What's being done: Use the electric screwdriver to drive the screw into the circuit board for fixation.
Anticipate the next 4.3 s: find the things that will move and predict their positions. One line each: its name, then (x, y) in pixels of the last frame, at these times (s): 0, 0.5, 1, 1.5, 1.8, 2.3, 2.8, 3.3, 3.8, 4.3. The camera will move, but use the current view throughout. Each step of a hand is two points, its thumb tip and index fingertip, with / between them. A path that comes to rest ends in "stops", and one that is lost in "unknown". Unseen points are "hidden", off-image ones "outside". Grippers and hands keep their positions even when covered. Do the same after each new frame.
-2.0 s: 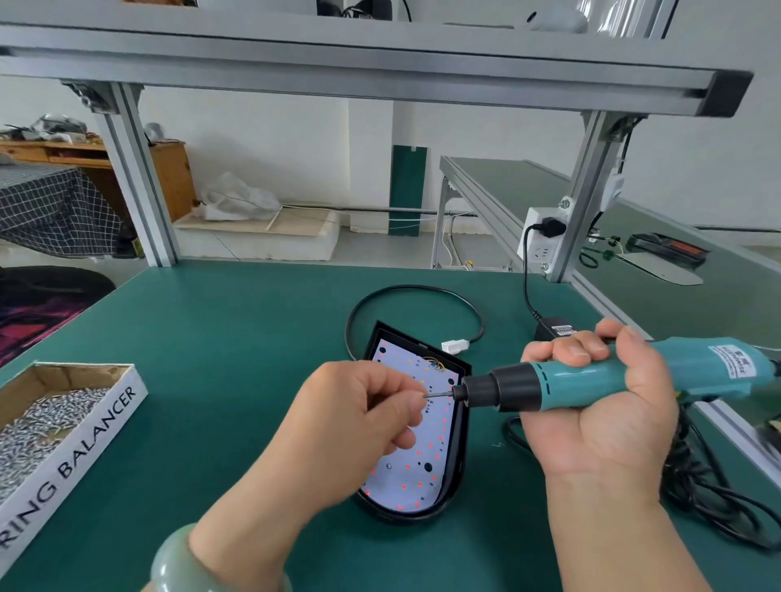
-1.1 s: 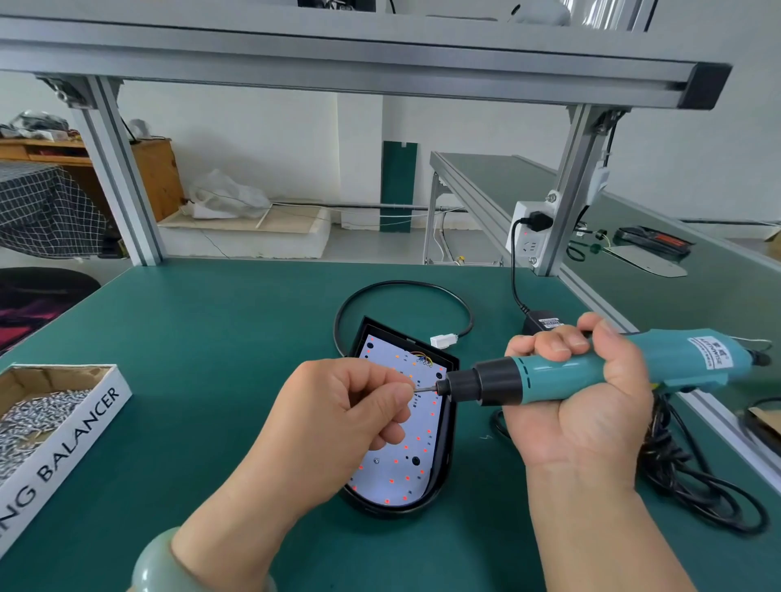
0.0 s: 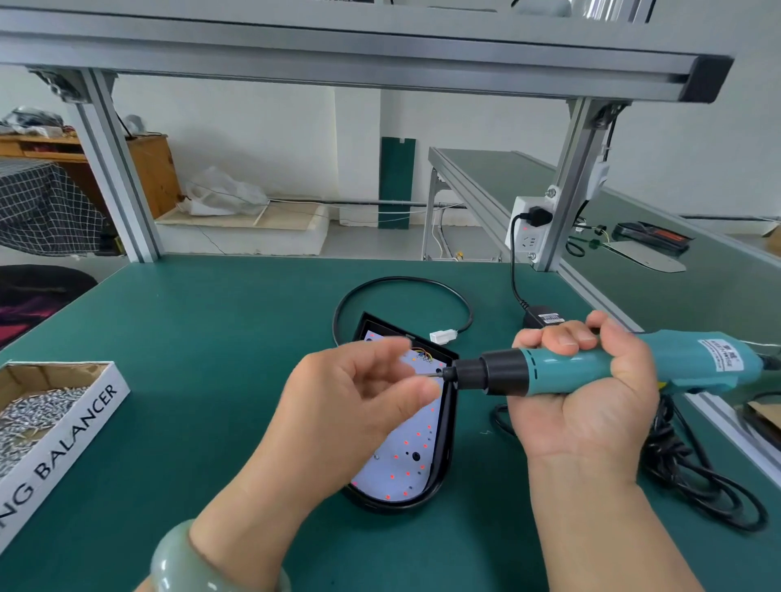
teal electric screwdriver: (602, 365) (639, 345) (625, 361) (625, 364) (610, 363) (598, 361) (598, 368) (621, 356) (592, 310) (567, 288)
small silver screw: hidden hidden hidden hidden (430, 374) (426, 390) (435, 376) (440, 377) (450, 377) (446, 380)
left hand: (439, 380)/(423, 351) (351, 364)/(328, 333) (417, 412)/(428, 409) (393, 354)/(409, 351) (418, 369)/(434, 390) (419, 377)/(432, 407) (425, 363)/(436, 388) (377, 371)/(366, 358) (377, 406)/(348, 404) (379, 402)/(351, 401)
right hand: (592, 314)/(596, 325) (604, 296)/(616, 314) (586, 319)/(598, 330) (605, 311)/(616, 329) (600, 311)/(611, 325) (585, 316)/(592, 321) (590, 319)/(595, 327) (591, 308)/(606, 314) (539, 295)/(557, 290) (514, 278)/(530, 276)

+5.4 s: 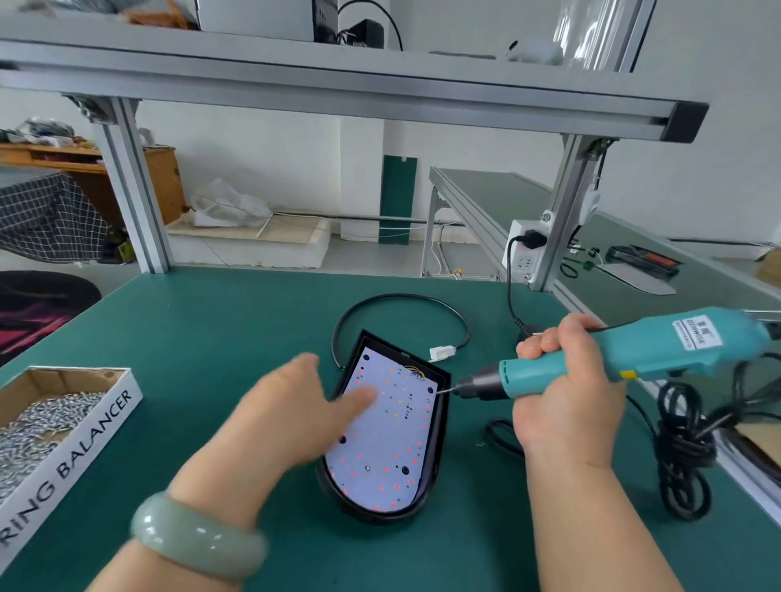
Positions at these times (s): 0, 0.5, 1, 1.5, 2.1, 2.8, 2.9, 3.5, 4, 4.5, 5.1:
teal electric screwdriver: (607, 358) (595, 362) (585, 367) (574, 371) (566, 371) (566, 371) (565, 372) (556, 357) (496, 302) (461, 271) (440, 256)
small silver screw: hidden hidden hidden (413, 367) (417, 374) (413, 376) (416, 375) (391, 385) (374, 366) stops
right hand: (556, 321)/(569, 325) (543, 324)/(554, 330) (545, 323)/(556, 333) (577, 323)/(577, 338) (565, 324)/(566, 334) (556, 325)/(563, 333) (562, 325)/(565, 337) (527, 316)/(540, 331) (456, 284)/(473, 285) (421, 270)/(433, 264) (394, 252)/(411, 262)

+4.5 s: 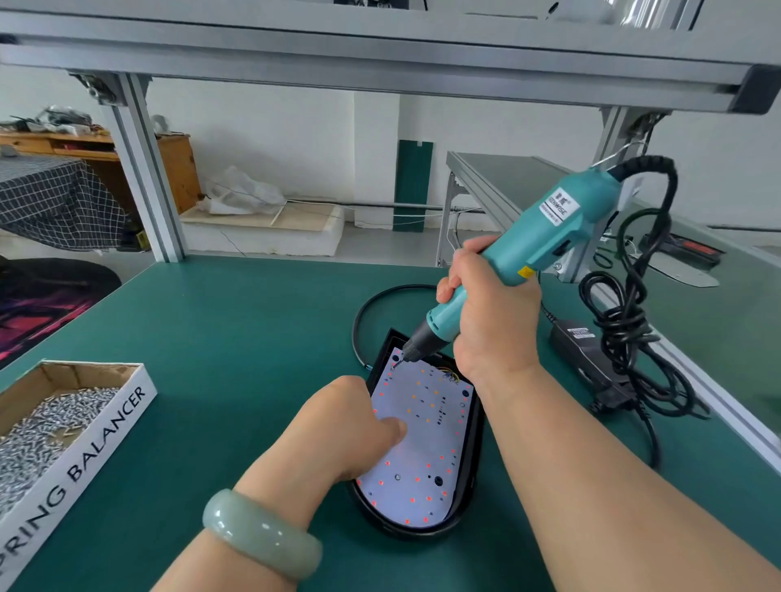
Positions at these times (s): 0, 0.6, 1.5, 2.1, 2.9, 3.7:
teal electric screwdriver: (508, 264) (486, 246) (617, 295) (628, 417) (666, 444) (666, 444)
black lamp housing with white LED circuit board and cable: (417, 437) (417, 437) (417, 437) (391, 432) (397, 407) (458, 421)
left hand: (394, 417)/(368, 418) (397, 413)/(365, 413) (390, 416)/(366, 417) (367, 418)/(351, 422) (373, 393)/(364, 402) (390, 334)/(395, 387)
right hand: (454, 261)/(467, 254) (423, 241)/(444, 253) (553, 272)/(572, 283) (595, 426)/(610, 380) (479, 309)/(476, 319) (489, 416)/(474, 402)

